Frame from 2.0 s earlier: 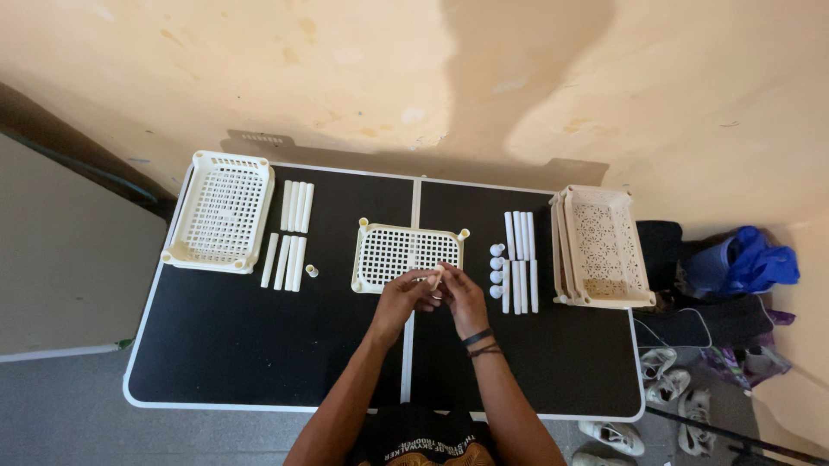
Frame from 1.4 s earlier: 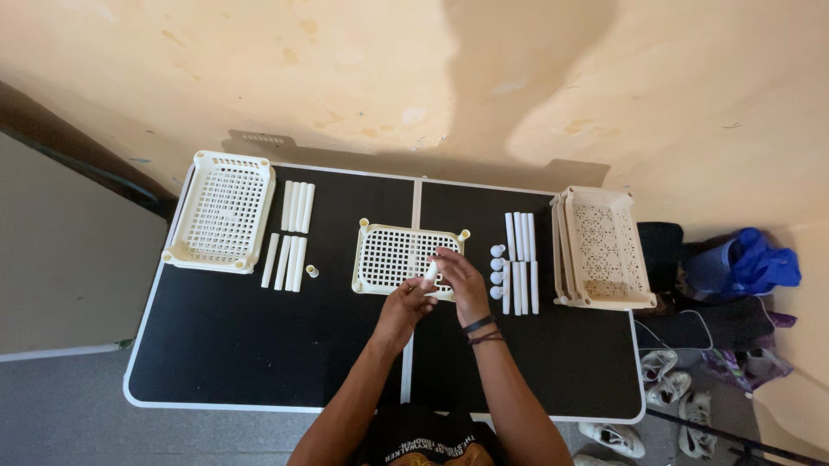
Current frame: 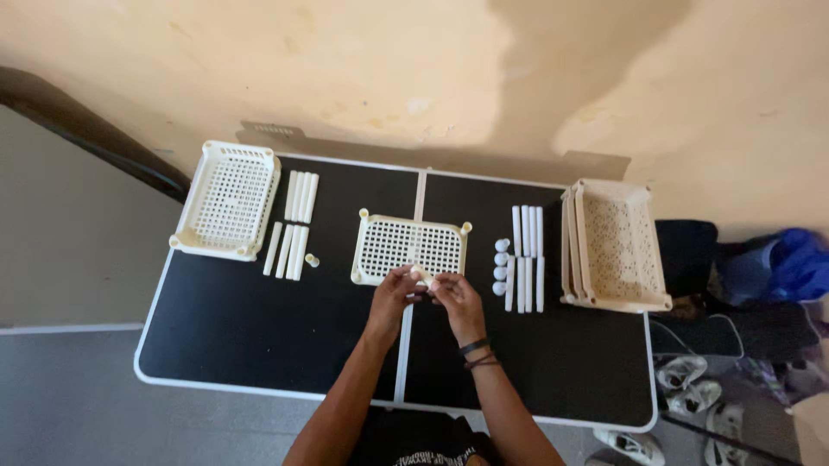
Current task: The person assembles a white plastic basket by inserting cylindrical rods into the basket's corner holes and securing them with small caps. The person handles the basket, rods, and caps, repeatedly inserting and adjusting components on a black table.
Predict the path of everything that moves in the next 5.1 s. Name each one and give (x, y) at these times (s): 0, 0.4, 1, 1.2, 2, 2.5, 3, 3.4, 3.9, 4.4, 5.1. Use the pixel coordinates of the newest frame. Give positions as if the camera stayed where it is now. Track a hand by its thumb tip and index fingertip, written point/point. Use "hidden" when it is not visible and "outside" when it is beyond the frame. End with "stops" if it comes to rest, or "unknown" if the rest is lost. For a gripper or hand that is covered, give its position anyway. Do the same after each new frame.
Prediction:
short cream plastic peg: (424, 277) (413, 280) (370, 258) (345, 246) (310, 236) (319, 235) (325, 242) (327, 247) (325, 248) (324, 245) (323, 241)
left hand: (415, 275)/(415, 268) (410, 283)/(411, 273) (356, 258)/(356, 248) (322, 243)/(326, 235) (284, 234)/(288, 224) (278, 213)/(297, 225) (289, 213)/(311, 236) (298, 216)/(316, 241) (297, 217)/(309, 238) (284, 212)/(288, 197) (319, 226)/(319, 202)
right hand: (436, 285)/(436, 279) (421, 294)/(422, 285) (371, 265)/(375, 255) (342, 252)/(346, 245) (310, 234)/(312, 232) (319, 230)/(322, 230) (322, 236)/(326, 236) (320, 240)/(326, 241) (322, 240)/(328, 240) (311, 232)/(320, 212) (361, 241)/(375, 216)

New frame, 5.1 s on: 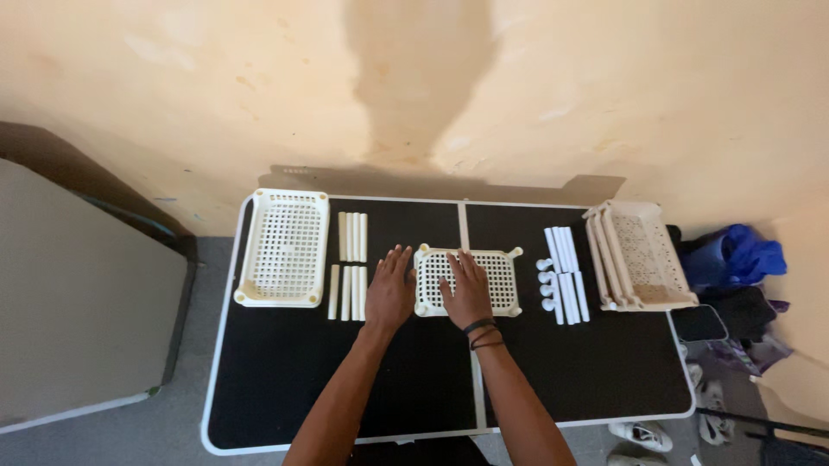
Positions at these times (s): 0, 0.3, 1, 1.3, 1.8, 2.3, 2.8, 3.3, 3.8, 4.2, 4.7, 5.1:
white perforated plastic basket: (466, 281) (466, 281) (463, 282) (458, 279) (461, 305) (463, 306) (461, 295) (466, 293) (462, 293) (459, 293) (475, 299) (469, 302)
short cream plastic peg: (424, 249) (424, 249) (424, 249) (424, 249) (424, 249) (424, 249) (424, 249) (424, 249) (424, 249) (424, 249) (424, 249) (521, 265)
short cream plastic peg: (514, 252) (514, 252) (514, 252) (514, 252) (514, 252) (517, 273) (520, 286) (523, 298) (526, 311) (517, 331) (503, 358) (497, 361)
left hand: (413, 272)/(407, 249) (458, 279)/(451, 257) (479, 303)/(468, 278) (471, 317)/(457, 290) (474, 352)/(462, 319) (489, 355)/(469, 342) (476, 336)/(454, 318) (476, 331)/(456, 312) (482, 334)/(449, 309) (474, 339)/(446, 306) (498, 343)/(476, 323) (507, 360)/(503, 358)
right hand: (441, 280)/(450, 255) (494, 288)/(503, 262) (509, 300)/(516, 274) (498, 313)/(499, 286) (508, 343)/(506, 313) (517, 305)/(516, 278) (527, 308)/(528, 295) (541, 319)/(537, 309) (530, 324)/(529, 320) (509, 333)/(511, 330) (517, 325)/(510, 315) (523, 291)/(521, 268)

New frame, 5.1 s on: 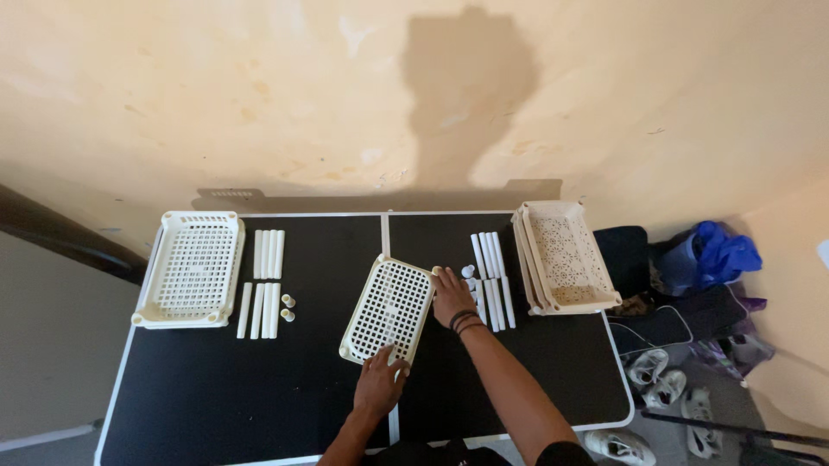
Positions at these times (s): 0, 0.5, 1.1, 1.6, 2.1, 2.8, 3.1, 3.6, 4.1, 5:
white perforated plastic basket: (390, 313) (386, 302) (375, 300) (380, 305) (384, 305) stops
short cream plastic peg: (435, 272) (443, 277) (434, 283) (437, 311) (441, 318) hidden hidden hidden (440, 319) (437, 323)
short cream plastic peg: (400, 373) (370, 356) (358, 356) (349, 348) (339, 340) stops
left hand: (405, 371)/(405, 369) (377, 358)/(367, 350) (364, 357)/(352, 343) (336, 343)/(341, 326) (409, 334)/(409, 307) (441, 335)/(442, 317) (438, 335)/(439, 317) (439, 330)/(437, 314) (430, 332)/(440, 311) (431, 332)/(428, 321)
right hand: (435, 299)/(434, 275) (442, 320)/(445, 303) (438, 299)/(437, 275) (441, 323)/(442, 312) (440, 329)/(445, 322) (452, 338)/(450, 327) (443, 337)/(440, 327) (450, 330)/(450, 323) (447, 333)/(441, 328) (445, 333)/(443, 328)

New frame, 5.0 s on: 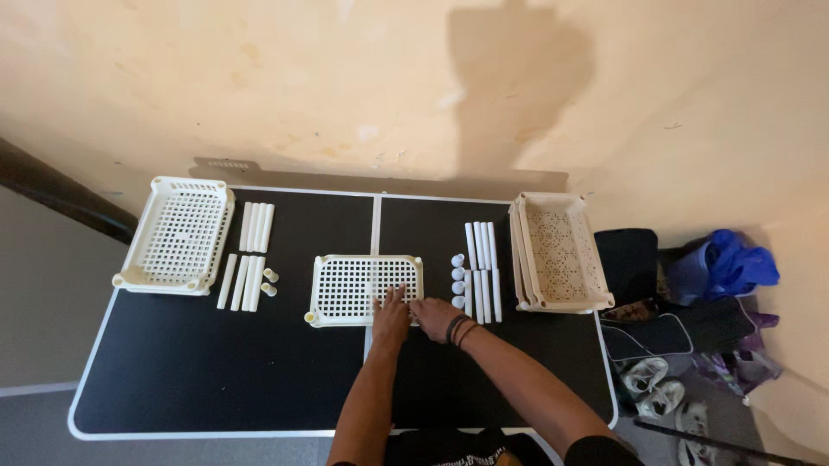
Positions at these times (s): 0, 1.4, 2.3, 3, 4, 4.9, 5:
short cream plastic peg: (414, 308) (426, 296) (322, 294) (274, 283) (272, 275) (289, 277) (287, 278)
left hand: (409, 317)/(408, 307) (427, 313)/(421, 298) (317, 308)/(323, 310) (262, 297)/(276, 301) (262, 260)/(287, 271) (264, 277)/(289, 268) (263, 281)/(287, 270)
right hand: (421, 318)/(419, 314) (426, 300)/(425, 290) (328, 285)/(328, 279) (283, 271)/(280, 267) (279, 287)/(278, 287) (306, 272)/(297, 272) (307, 269)/(298, 270)

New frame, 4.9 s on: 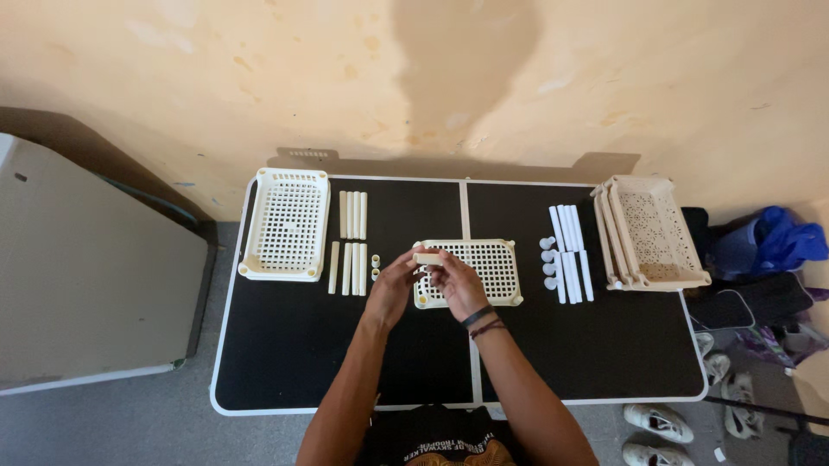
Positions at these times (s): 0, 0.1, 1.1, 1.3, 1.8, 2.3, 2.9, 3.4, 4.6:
short cream plastic peg: (427, 259) (426, 259) (418, 267) (420, 266) (414, 269) (414, 272) (425, 280) (424, 275) (377, 244)
left hand: (412, 259)/(425, 250) (411, 262)/(422, 252) (405, 262)/(420, 262) (408, 263)/(424, 265) (407, 256)/(417, 251) (410, 260)/(415, 253) (423, 279)/(422, 263) (423, 286)/(418, 276) (377, 245)/(375, 231)
right hand: (445, 254)/(429, 254) (444, 251)/(430, 252) (425, 261)/(416, 259) (431, 259)/(419, 259) (425, 276)/(424, 275) (423, 279)/(416, 274) (430, 267)/(418, 261) (432, 265)/(426, 257) (392, 240)/(385, 235)

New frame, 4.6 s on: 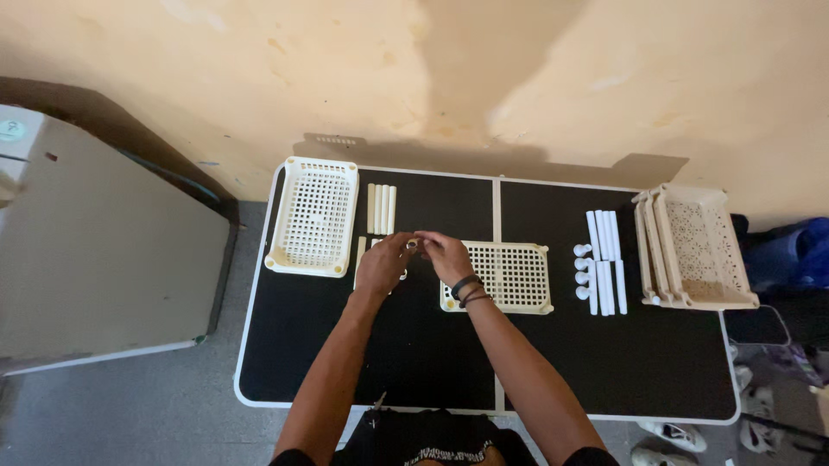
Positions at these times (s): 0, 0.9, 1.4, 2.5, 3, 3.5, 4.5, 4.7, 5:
short cream plastic peg: (449, 304) (449, 304) (449, 304) (446, 302) (442, 298) (442, 300) (443, 294) (453, 293) (499, 283)
left hand: (414, 248)/(412, 234) (395, 239)/(397, 241) (399, 251)/(397, 240) (445, 308)/(442, 293) (444, 303)/(441, 297) (444, 306)/(440, 291) (448, 304)/(440, 296) (447, 306)/(442, 297) (455, 294)/(447, 281)
right hand: (426, 242)/(418, 236) (407, 246)/(405, 242) (424, 243)/(423, 237) (448, 305)/(453, 301) (451, 306)/(448, 290) (453, 305)/(449, 290) (457, 302)/(449, 287) (466, 297)/(456, 283) (512, 292)/(508, 280)

